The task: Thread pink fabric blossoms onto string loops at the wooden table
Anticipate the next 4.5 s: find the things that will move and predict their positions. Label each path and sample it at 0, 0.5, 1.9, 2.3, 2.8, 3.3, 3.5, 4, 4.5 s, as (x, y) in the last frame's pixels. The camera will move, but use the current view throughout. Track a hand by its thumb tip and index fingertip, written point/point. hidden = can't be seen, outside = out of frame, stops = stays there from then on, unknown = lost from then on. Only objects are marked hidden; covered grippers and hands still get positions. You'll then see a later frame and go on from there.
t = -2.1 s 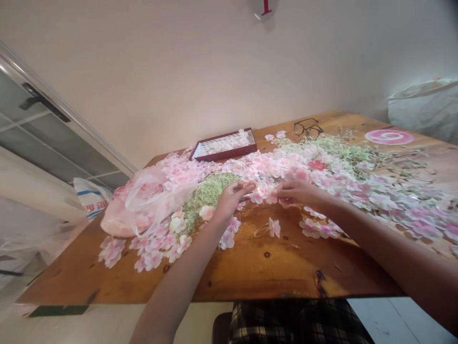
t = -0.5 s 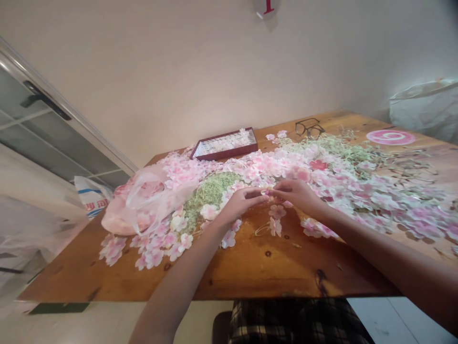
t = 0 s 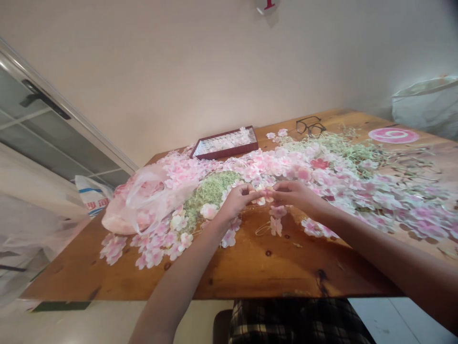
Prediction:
pink fabric blossom: (265, 194) (261, 194) (260, 193) (261, 193) (266, 192) (251, 191) (251, 187) (254, 189) (267, 193)
left hand: (264, 192)/(256, 198) (262, 192)/(259, 194) (259, 190)/(258, 191) (261, 191)/(262, 193) (266, 193)/(266, 192) (256, 188)/(254, 188) (252, 185)/(252, 186) (257, 187)/(256, 188) (265, 191)/(265, 191)
right hand: (268, 193)/(272, 198) (276, 183)/(276, 189) (278, 186)/(280, 183) (274, 184)/(272, 183) (272, 190)/(273, 195) (278, 209)/(282, 207) (277, 208)/(281, 209) (275, 193)/(276, 193) (279, 184)/(281, 187)

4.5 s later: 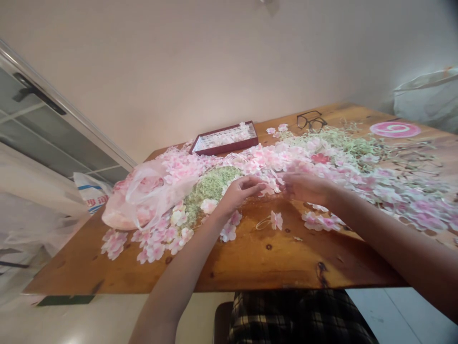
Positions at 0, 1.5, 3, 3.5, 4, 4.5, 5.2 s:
pink fabric blossom: (267, 187) (252, 180) (218, 166) (220, 167) (225, 163) (226, 162) (231, 165)
left hand: (265, 185)/(265, 186) (251, 178)/(249, 177) (219, 167)/(219, 169) (223, 166)/(226, 169) (228, 166)/(230, 166) (229, 166)/(232, 166) (231, 168)/(233, 166)
right hand: (279, 179)/(281, 182) (274, 179)/(274, 184) (229, 168)/(228, 167) (229, 167)/(229, 167) (231, 164)/(234, 160) (233, 164)/(234, 161) (238, 166)/(235, 158)

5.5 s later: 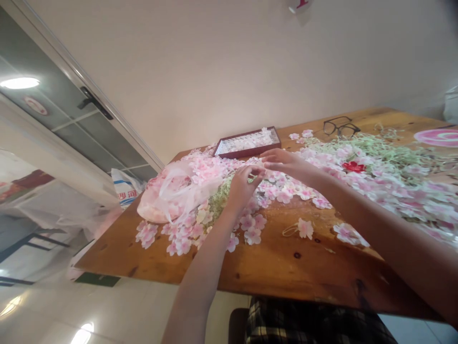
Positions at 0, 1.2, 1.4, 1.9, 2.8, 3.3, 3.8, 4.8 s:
string loop with pink blossoms: (303, 228) (304, 231) (276, 188) (272, 175) (274, 183) (305, 236) stops
pink fabric blossom: (261, 165) (281, 150) (280, 153) (271, 159) (271, 169) (302, 253) stops
left hand: (265, 174)/(265, 172) (300, 219)/(297, 220) (275, 178)/(276, 177) (263, 169)/(262, 166) (267, 174)/(265, 174) (295, 227)/(296, 229) (277, 189)/(278, 196) (280, 180)/(274, 185)
right hand: (263, 168)/(260, 160) (274, 152)/(276, 155) (275, 158)/(277, 161) (270, 161)/(270, 164) (268, 170)/(272, 173) (296, 189)/(305, 189) unknown

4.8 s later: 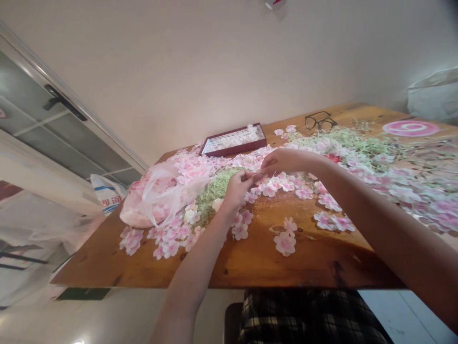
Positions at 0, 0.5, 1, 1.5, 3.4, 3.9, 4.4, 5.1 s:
pink fabric blossom: (256, 176) (256, 173) (255, 169) (249, 171) (246, 164) (245, 166) stops
left hand: (262, 175)/(258, 180) (254, 170)/(256, 173) (251, 170)/(254, 168) (245, 168)/(245, 169) (249, 171)/(253, 171) (244, 167)/(243, 158) (245, 168)/(243, 166) (244, 169)/(240, 169)
right hand: (262, 174)/(264, 177) (262, 171)/(261, 174) (256, 168)/(257, 169) (265, 163)/(268, 162) (261, 159)/(263, 164) (249, 164)/(253, 171) (247, 168)/(259, 173) (249, 169)/(254, 175)

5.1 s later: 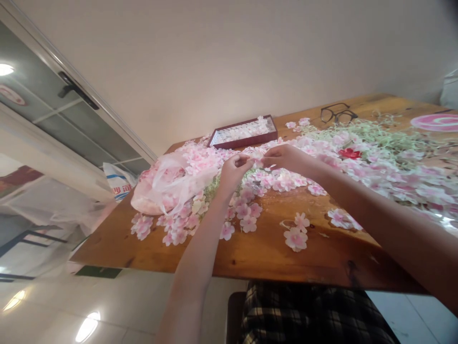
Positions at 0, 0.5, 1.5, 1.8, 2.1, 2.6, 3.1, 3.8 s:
string loop with pink blossoms: (298, 222) (298, 222) (298, 222) (298, 222) (298, 222) (298, 222) (298, 222) (281, 189)
pink fabric blossom: (296, 239) (296, 239) (296, 239) (296, 239) (296, 239) (296, 239) (296, 239) (286, 192)
pink fabric blossom: (257, 160) (250, 162) (253, 155) (257, 155) (257, 158) (253, 157) (262, 156) (278, 137)
left hand: (255, 161)/(251, 161) (249, 161)/(247, 161) (250, 155)/(251, 156) (253, 156)/(253, 153) (254, 159)/(254, 155) (261, 164)/(260, 165) (259, 159)/(259, 160) (286, 179)/(286, 183)
right hand: (261, 161)/(265, 167) (259, 172)/(260, 174) (258, 154)/(260, 159) (260, 154)/(265, 161) (260, 156)/(263, 161) (256, 162)/(251, 156) (263, 158)/(267, 161) (274, 141)/(275, 145)

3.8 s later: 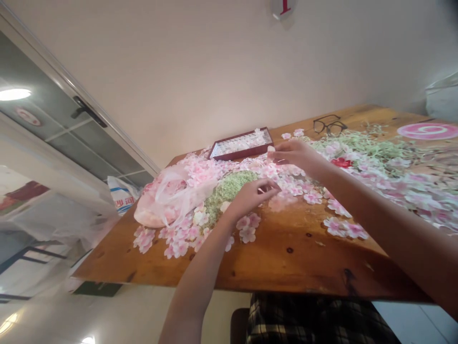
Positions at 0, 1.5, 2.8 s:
string loop with pink blossoms: (278, 199) (259, 172) (259, 172)
pink fabric blossom: (271, 151) (263, 163) (259, 167)
left hand: (280, 190)/(281, 193) (255, 170)/(256, 169) (258, 173)/(257, 174)
right hand: (268, 155)/(270, 158) (264, 165)/(269, 169) (258, 169)/(267, 176)

